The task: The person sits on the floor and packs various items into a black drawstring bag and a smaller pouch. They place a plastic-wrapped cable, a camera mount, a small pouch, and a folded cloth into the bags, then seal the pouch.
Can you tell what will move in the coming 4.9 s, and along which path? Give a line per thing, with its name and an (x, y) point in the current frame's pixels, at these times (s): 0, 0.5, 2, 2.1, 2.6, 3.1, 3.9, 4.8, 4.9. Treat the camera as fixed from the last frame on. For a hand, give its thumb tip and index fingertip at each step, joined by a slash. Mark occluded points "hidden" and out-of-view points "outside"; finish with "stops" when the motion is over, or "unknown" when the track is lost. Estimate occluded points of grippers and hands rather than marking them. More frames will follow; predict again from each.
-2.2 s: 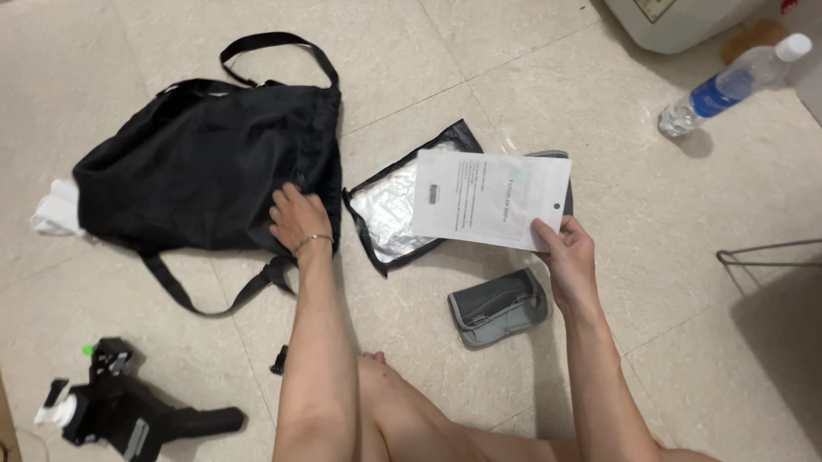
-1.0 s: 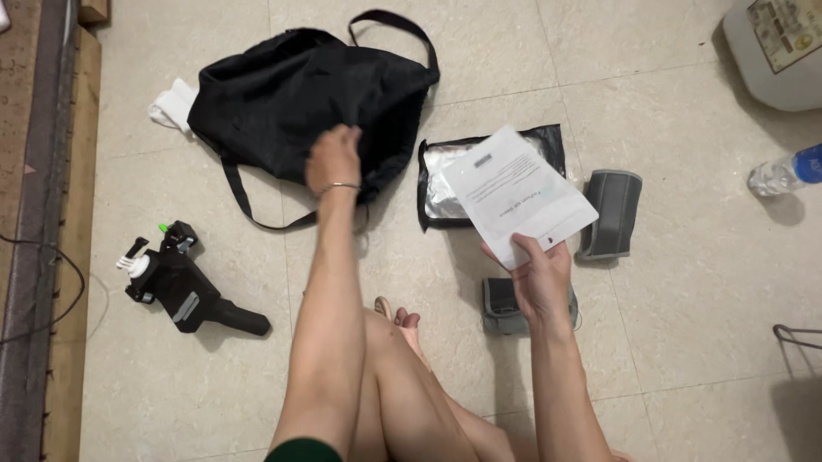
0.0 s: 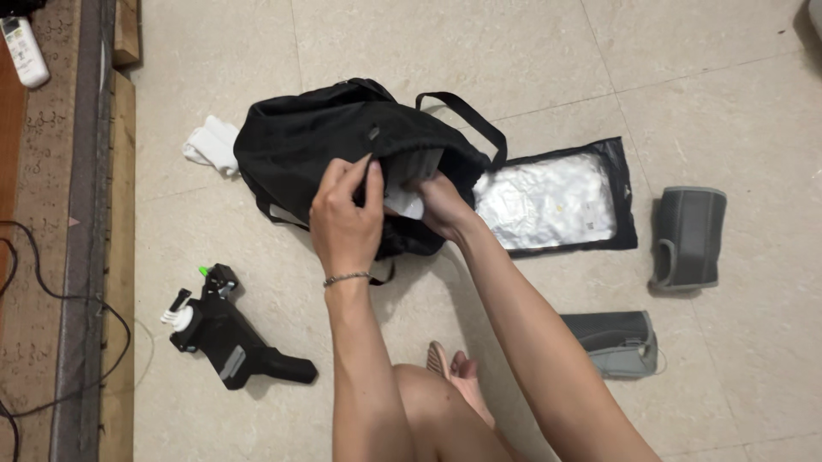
black drawstring bag: (340, 148) (330, 119) (359, 166) stops
black-edged clear zip pouch: (552, 200) (552, 200) (534, 201) (539, 198) (577, 120) (563, 133) (574, 135) (578, 143) (577, 150)
gray wrist brace: (687, 239) (687, 239) (687, 239) (687, 239) (687, 239) (668, 215) (719, 285) (613, 263) (610, 243)
left hand: (374, 164)/(369, 153) (356, 148)/(352, 124) (613, 219)/(547, 181) (630, 233)/(562, 193) (553, 171)/(560, 147) (555, 178)/(567, 158) (581, 191)/(570, 174) (579, 198)/(576, 196) (567, 201)/(580, 190)
right hand: (407, 177)/(396, 167) (361, 172)/(360, 175) (602, 231)/(611, 210) (601, 244)/(611, 208) (592, 214)/(605, 171) (629, 242)/(701, 206) (756, 306)/(702, 244) (605, 270)/(605, 256) (605, 252)/(606, 241)

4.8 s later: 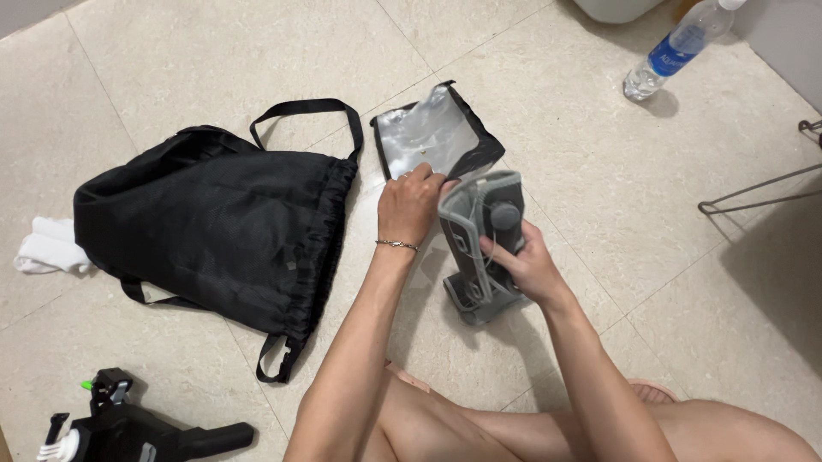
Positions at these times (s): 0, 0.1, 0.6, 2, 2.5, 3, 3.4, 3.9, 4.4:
black-edged clear zip pouch: (434, 135) (435, 141) (427, 153) (423, 159) (443, 170) (447, 176) (430, 191) (433, 180) (406, 193)
gray wrist brace: (483, 234) (476, 216) (481, 225) (471, 191) (443, 171) (433, 165) (412, 174) (411, 165) (380, 176)
gray wrist brace: (483, 300) (483, 300) (483, 300) (483, 300) (483, 300) (483, 300) (483, 300) (483, 300) (475, 285)
left hand: (442, 186)/(438, 185) (433, 191)/(438, 178) (440, 193)/(452, 179) (460, 195)/(456, 187) (470, 207)/(464, 216) (486, 228)/(474, 211) (396, 177)/(384, 180) (418, 183)/(421, 189) (408, 200)/(374, 196)
right hand: (481, 241)/(480, 229) (478, 225)/(477, 215) (489, 227)/(489, 200) (469, 213)/(471, 202) (473, 200)/(450, 201) (469, 175)/(436, 178) (444, 190)/(435, 183) (424, 199)/(427, 180) (503, 328)/(462, 260)

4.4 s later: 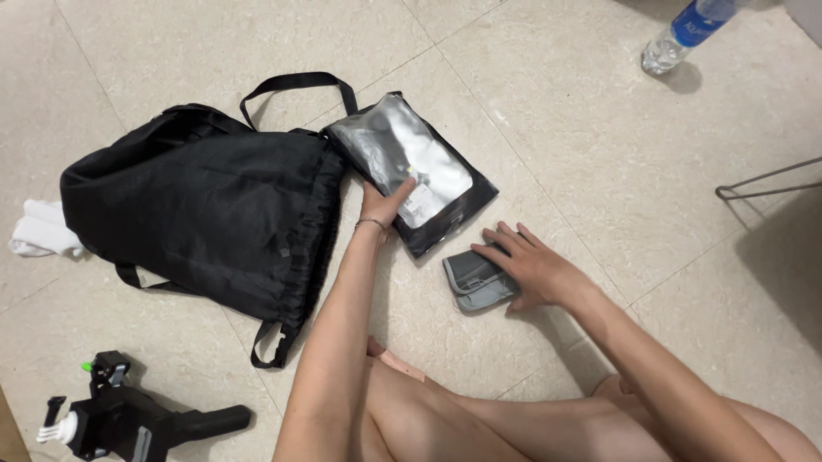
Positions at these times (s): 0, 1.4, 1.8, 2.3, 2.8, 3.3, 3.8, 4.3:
black-edged clear zip pouch: (411, 171) (410, 149) (416, 141) (420, 138) (417, 138) (422, 127) (418, 122) (413, 120)
gray wrist brace: (383, 154) (395, 137) (398, 126) (402, 124) hidden hidden hidden hidden
gray wrist brace: (485, 277) (483, 253) (472, 233) (468, 202) (460, 181) (467, 177) (469, 173) (459, 159)
left hand: (413, 179)/(377, 174) (435, 193)/(431, 177) (447, 191)/(447, 173) (445, 188)/(448, 168) (433, 186)/(446, 161) (432, 182)/(445, 155) (441, 179)/(443, 154) (427, 167)/(422, 129)
right hand: (514, 316)/(472, 244) (484, 264)/(484, 243) (472, 234)/(467, 220) (455, 212)/(469, 185) (445, 201)/(453, 171) (465, 193)/(469, 173) (477, 188)/(467, 166) (463, 185)/(463, 147)

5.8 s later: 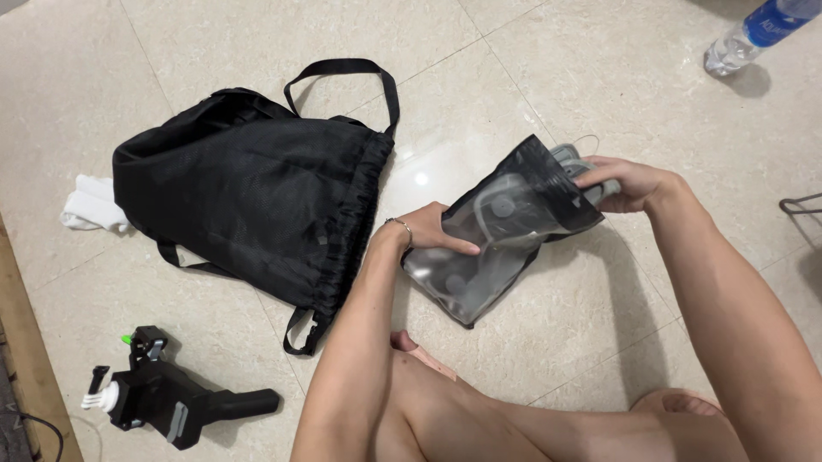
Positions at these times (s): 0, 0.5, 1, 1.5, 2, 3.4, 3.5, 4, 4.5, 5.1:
black-edged clear zip pouch: (501, 234) (501, 251) (489, 253) (466, 265) (464, 274) (469, 204) (474, 201) (480, 190) (483, 190) (481, 200)
gray wrist brace: (465, 272) (473, 291) (467, 295) (448, 306) (446, 312) hidden hidden hidden hidden hidden
gray wrist brace: (546, 190) (539, 206) (523, 179) (490, 194) (468, 251) hidden hidden hidden hidden hidden
left hand: (473, 260)/(446, 220) (490, 264)/(479, 226) (489, 207)/(483, 208) (466, 188)/(467, 202) (451, 181)/(458, 203) (429, 154)/(433, 121) (459, 175)/(438, 125) (452, 160)/(445, 153) (462, 159)/(455, 153) (470, 165)/(465, 155)
right hand: (577, 181)/(563, 176) (572, 164)/(552, 179) (536, 156)/(526, 171) (497, 194)/(478, 190) (475, 231)/(471, 241) (526, 150)/(528, 145) (529, 146)/(532, 140) (542, 140)/(550, 128) (547, 130)/(553, 122) (494, 159)/(495, 142)

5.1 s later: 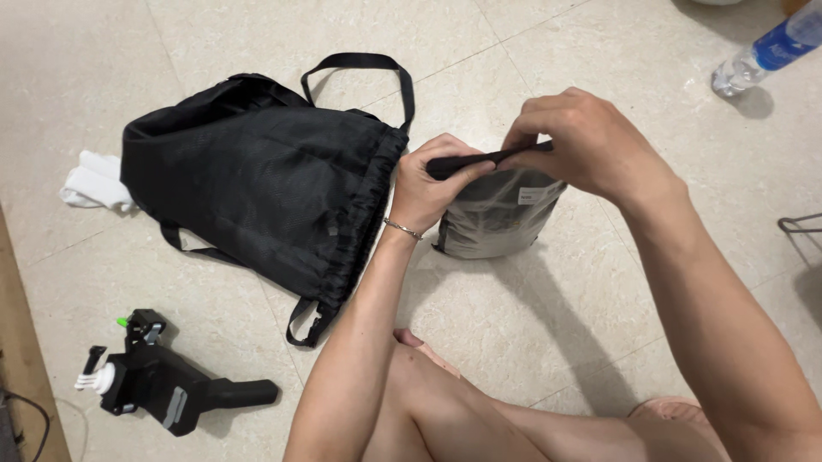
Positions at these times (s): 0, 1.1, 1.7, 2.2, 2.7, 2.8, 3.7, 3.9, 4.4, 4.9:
black-edged clear zip pouch: (496, 203) (503, 205) (504, 206) (497, 199) (492, 199) (491, 203) (503, 207) (505, 209) (512, 210) (515, 217)
left hand: (488, 168)/(484, 158) (483, 160)/(468, 160) (485, 161)/(461, 165) (490, 160)/(472, 142) (487, 150)/(482, 136) (487, 156)/(485, 137) (513, 169)/(501, 157) (510, 164)/(507, 166) (523, 170)/(512, 170) (536, 174)/(533, 174)
right hand: (512, 164)/(514, 149) (490, 158)/(504, 146) (488, 160)/(500, 151) (506, 155)/(508, 136) (527, 162)/(525, 145) (529, 162)/(527, 147) (538, 178)/(544, 157) (540, 176)/(548, 161) (564, 185)/(574, 164) (559, 183)/(568, 167)

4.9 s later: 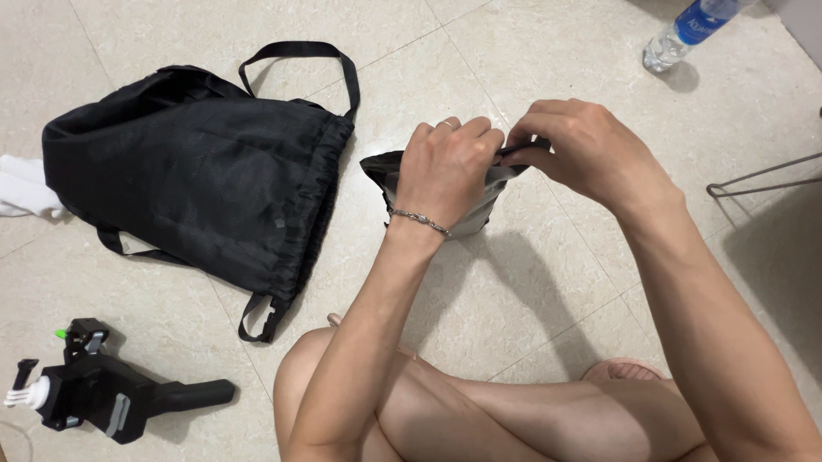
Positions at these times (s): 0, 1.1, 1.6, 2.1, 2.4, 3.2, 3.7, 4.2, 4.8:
black-edged clear zip pouch: (473, 199) (440, 195) (465, 199) (462, 199) (460, 198) (461, 195) (456, 190) (447, 195) (448, 199)
left hand: (489, 153)/(486, 154) (497, 159)/(495, 162) (494, 165)/(479, 155) (483, 168)/(463, 157) (474, 159)/(455, 156) (476, 160)/(456, 156) (466, 165)/(449, 151) (440, 166)/(433, 153) (445, 166)/(432, 156)
right hand: (512, 160)/(519, 144) (516, 169)/(539, 157) (500, 168)/(511, 150) (504, 168)/(513, 146) (499, 171)/(516, 152) (515, 159)/(531, 147) (526, 155)/(536, 138) (465, 174)/(472, 147) (466, 168)/(480, 152)

